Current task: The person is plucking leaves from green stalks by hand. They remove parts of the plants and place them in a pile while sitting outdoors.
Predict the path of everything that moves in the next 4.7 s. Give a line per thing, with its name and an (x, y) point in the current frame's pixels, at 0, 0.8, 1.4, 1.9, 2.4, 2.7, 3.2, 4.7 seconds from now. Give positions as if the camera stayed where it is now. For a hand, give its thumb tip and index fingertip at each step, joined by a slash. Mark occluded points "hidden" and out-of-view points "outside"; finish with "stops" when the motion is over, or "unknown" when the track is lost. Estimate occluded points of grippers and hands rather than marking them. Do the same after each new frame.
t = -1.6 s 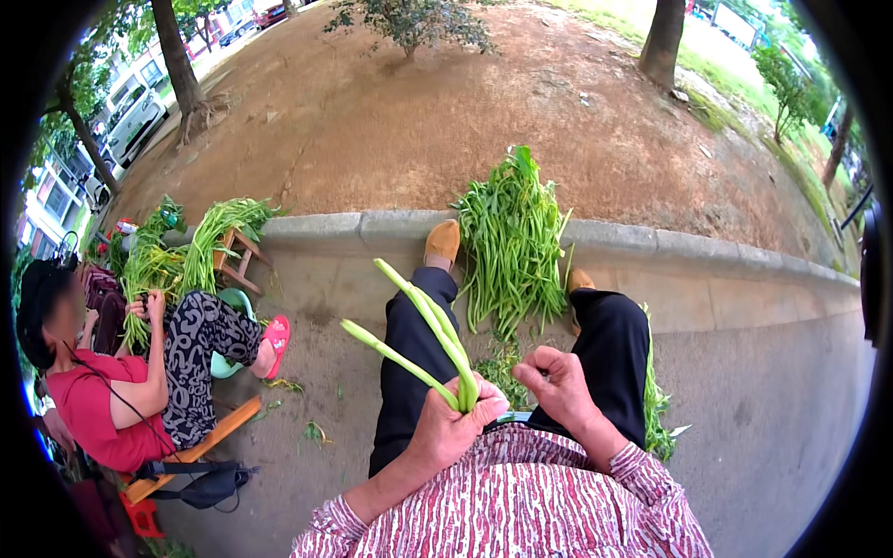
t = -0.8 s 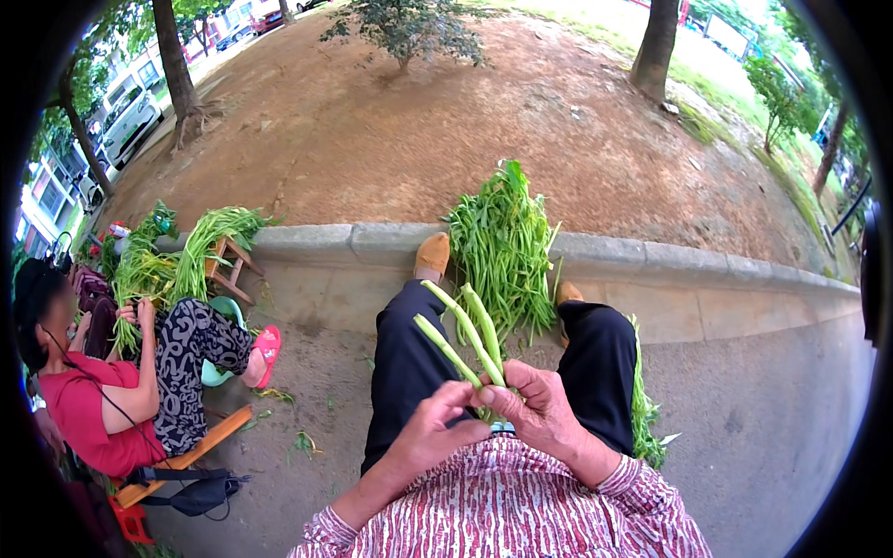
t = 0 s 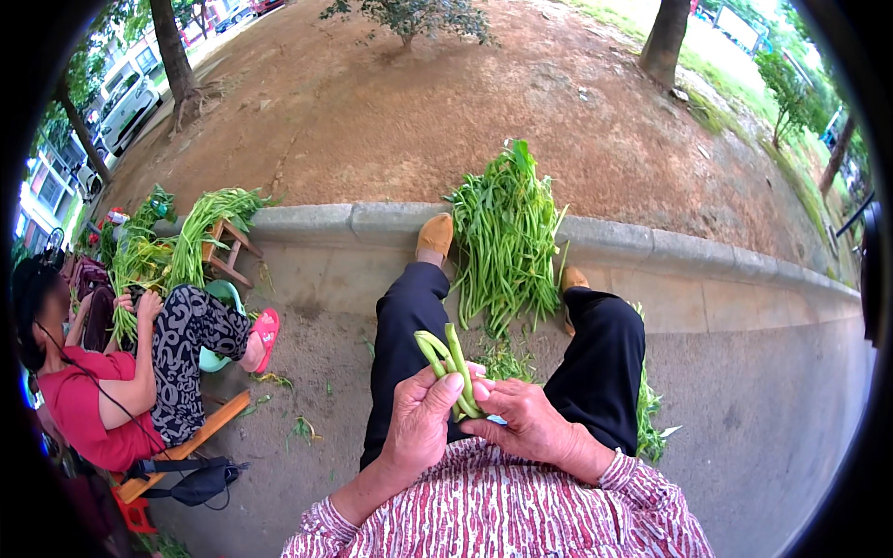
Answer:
bunch of thick green stalks: (458, 379) (482, 397) (490, 397) (446, 377) (410, 372) (412, 376) (400, 381) (379, 410)
left hand: (452, 375)/(476, 366) (484, 402)/(503, 395) (498, 414)/(509, 411) (442, 367)/(465, 363) (360, 331)/(388, 321) (363, 334)/(389, 322) (326, 325)/(345, 314) (307, 348)/(334, 359)
right hand: (469, 431)/(470, 401) (503, 389)/(493, 379) (496, 386)/(495, 379) (511, 331)/(494, 347) (485, 378)/(476, 371) (456, 396)/(446, 387) (490, 365)/(492, 370) (457, 399)/(459, 394)

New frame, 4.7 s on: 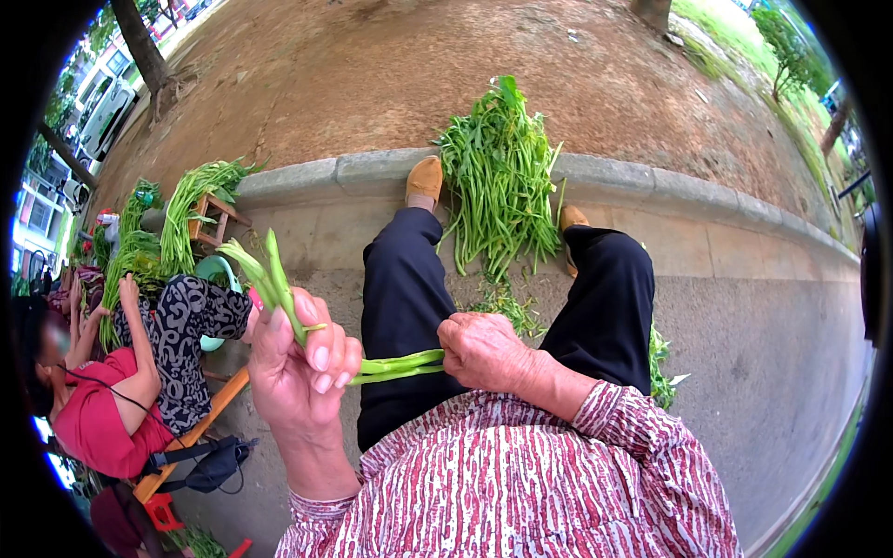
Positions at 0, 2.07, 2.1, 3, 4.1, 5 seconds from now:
bunch of thick green stalks: (366, 370) (367, 384) (368, 384) (404, 337) (423, 341) (442, 338)
left hand: (274, 307)/(302, 315) (250, 347)/(279, 370) (249, 346)/(278, 370) (399, 322)/(429, 321) (422, 328)/(444, 292) (451, 337)/(471, 319)
right hand: (454, 350)/(456, 345) (451, 330)/(466, 334) (450, 328)/(466, 333) (440, 298)/(428, 289) (457, 294)/(424, 303) (448, 326)/(439, 298)

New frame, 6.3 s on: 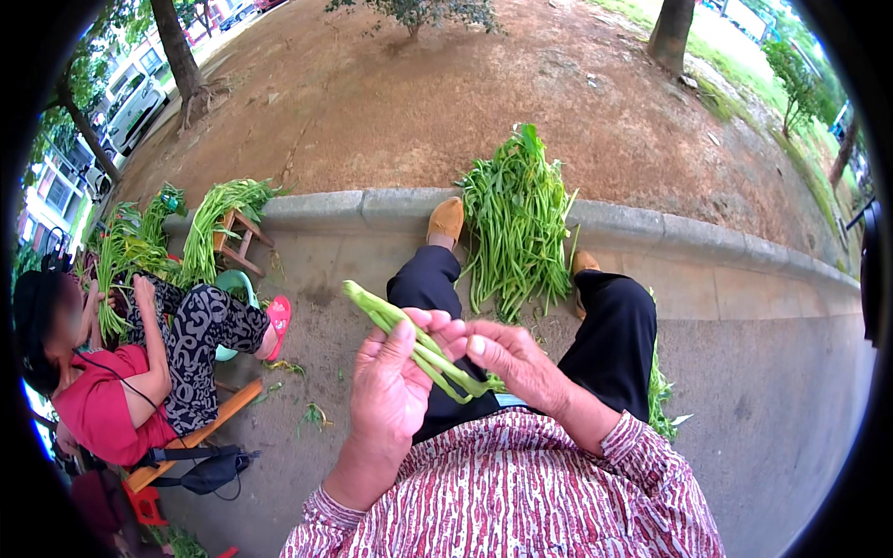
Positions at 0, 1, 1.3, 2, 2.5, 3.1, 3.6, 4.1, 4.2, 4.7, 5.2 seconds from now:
bunch of thick green stalks: (426, 356) (425, 334) (422, 334) (395, 339) (389, 339) (614, 290) (662, 341) (711, 371) (704, 375) (727, 344) (690, 298)
left hand: (402, 323)/(426, 318) (406, 338)/(409, 284) (410, 339)/(409, 290) (322, 313)/(325, 290) (292, 308)/(299, 289) (399, 234)/(428, 200) (618, 260)/(624, 262) (643, 354)/(644, 333) (638, 368)/(644, 344) (631, 372)/(636, 363) (628, 377)/(634, 369)
right hand: (472, 340)/(448, 336) (463, 357)/(448, 374) (461, 358)/(449, 375) (472, 400)/(458, 380) (476, 388)/(464, 377) (695, 336)/(684, 309) (689, 411)/(683, 394) (721, 398)/(712, 398) (712, 399)/(706, 405) (726, 353)/(725, 365) (687, 306)/(690, 307)

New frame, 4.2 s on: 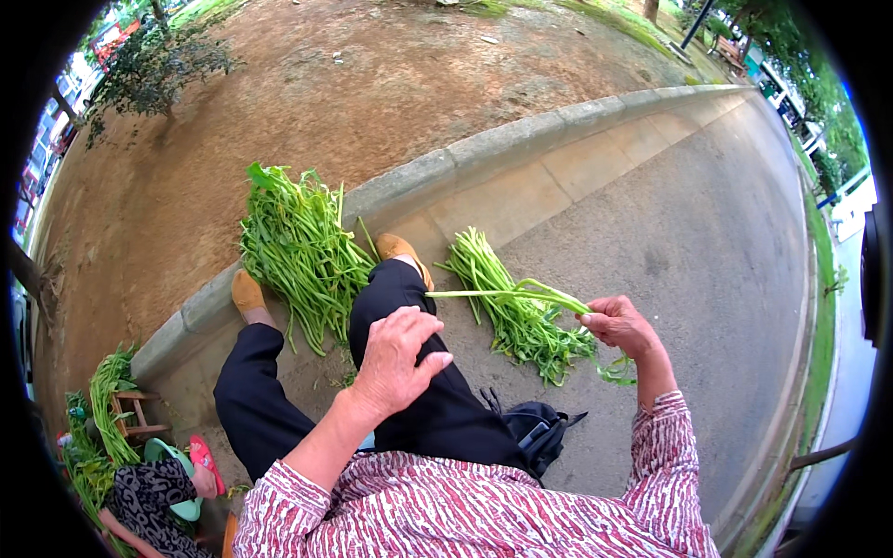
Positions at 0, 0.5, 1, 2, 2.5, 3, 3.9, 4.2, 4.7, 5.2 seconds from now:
bunch of thick green stalks: (555, 297) (574, 239) (511, 213) (528, 224) (519, 268) (516, 300) (521, 306) (519, 308) (521, 306) hidden
left hand: (445, 357)/(437, 327) (449, 357)/(449, 345) (447, 366)/(451, 352) (452, 369)/(453, 356) (453, 367)/(453, 355) (453, 367)/(453, 355) (452, 370)/(453, 357) (447, 370)/(447, 358) (448, 367)/(443, 358) (444, 361)/(442, 350)
right hand: (582, 317)/(580, 324) (579, 248)/(585, 261) (512, 222)/(517, 221) (526, 229)/(527, 229) (527, 276)/(527, 271) (523, 313)/(522, 306) (530, 321)/(527, 317) (531, 322)/(526, 318) (529, 324)/(529, 313) (460, 363)/(464, 341)

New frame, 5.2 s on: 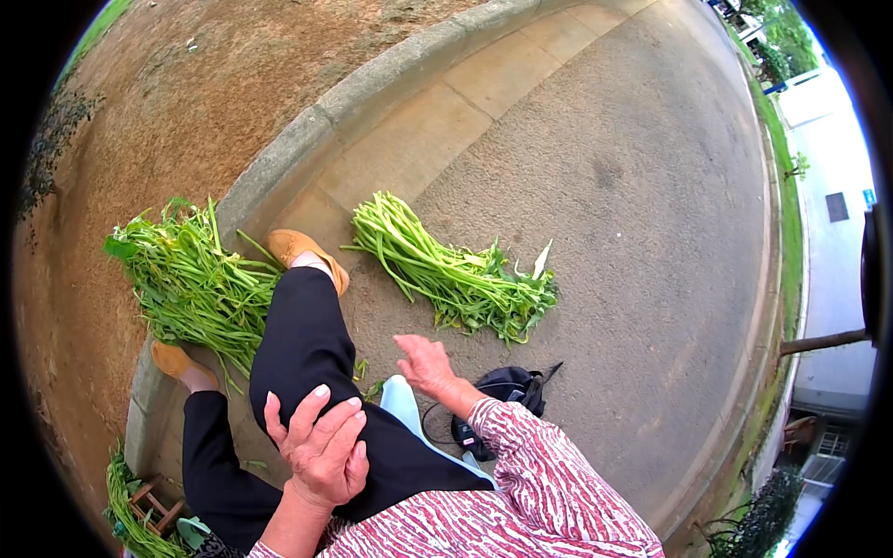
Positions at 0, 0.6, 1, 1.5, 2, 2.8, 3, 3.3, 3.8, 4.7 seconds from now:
bunch of thin leafy green stalks: hidden hidden hidden hidden (234, 316) (220, 336) (255, 315) (253, 318) (149, 367) (190, 330)
left hand: (360, 443)/(356, 423) (399, 440)/(388, 401) (325, 416)/(306, 393) (264, 315)/(252, 299) (226, 315)/(225, 306) (224, 333)/(220, 327) (261, 322)/(254, 304) (260, 321)/(259, 317) (137, 356)/(138, 354) (182, 316)/(185, 311)
right hand: (401, 364)/(398, 337) (133, 326)/(122, 282) (175, 272)/(174, 261) (156, 269)/(158, 259) (151, 282)/(151, 273) (150, 284)/(150, 275) (144, 287)/(145, 279) (148, 293)/(148, 285) (155, 279)/(155, 272) (156, 280)/(155, 275)

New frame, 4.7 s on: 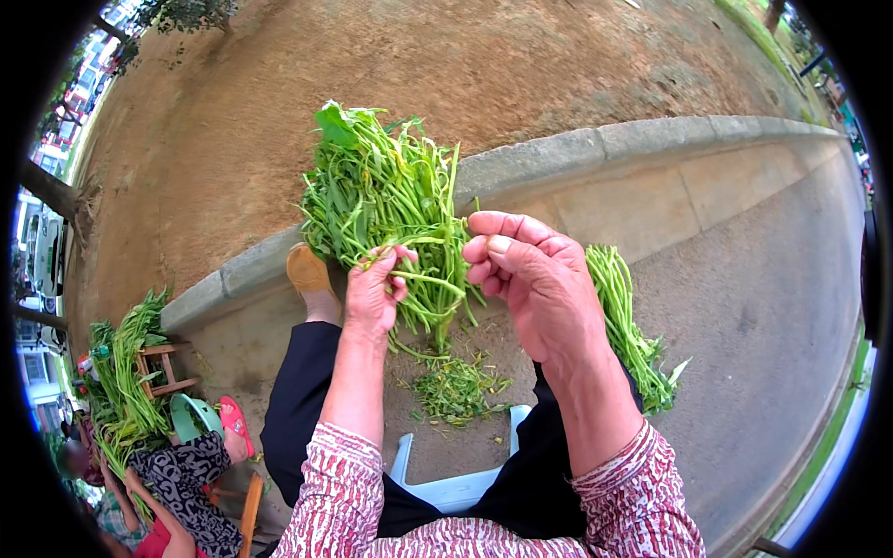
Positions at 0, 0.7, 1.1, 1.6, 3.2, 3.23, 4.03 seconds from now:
bunch of thin leafy green stalks: (393, 271) (280, 310) (245, 345) (227, 375) (250, 458) (253, 456) (244, 415)
single green stalk: hidden (309, 248) (264, 280) (247, 299) (280, 403) (287, 402) (483, 290)
left hand: (391, 251)/(398, 248) (256, 301)/(276, 280) (213, 339)/(222, 321) (186, 365)/(194, 350) (257, 459)/(261, 448) (266, 459)/(271, 449) (208, 393)/(218, 369)
right hand: (496, 236)/(478, 222) (501, 236)/(483, 219) (484, 239)/(468, 226) (397, 344)/(371, 295) (359, 442)/(322, 389) (355, 435)/(320, 387) (484, 257)/(467, 275)

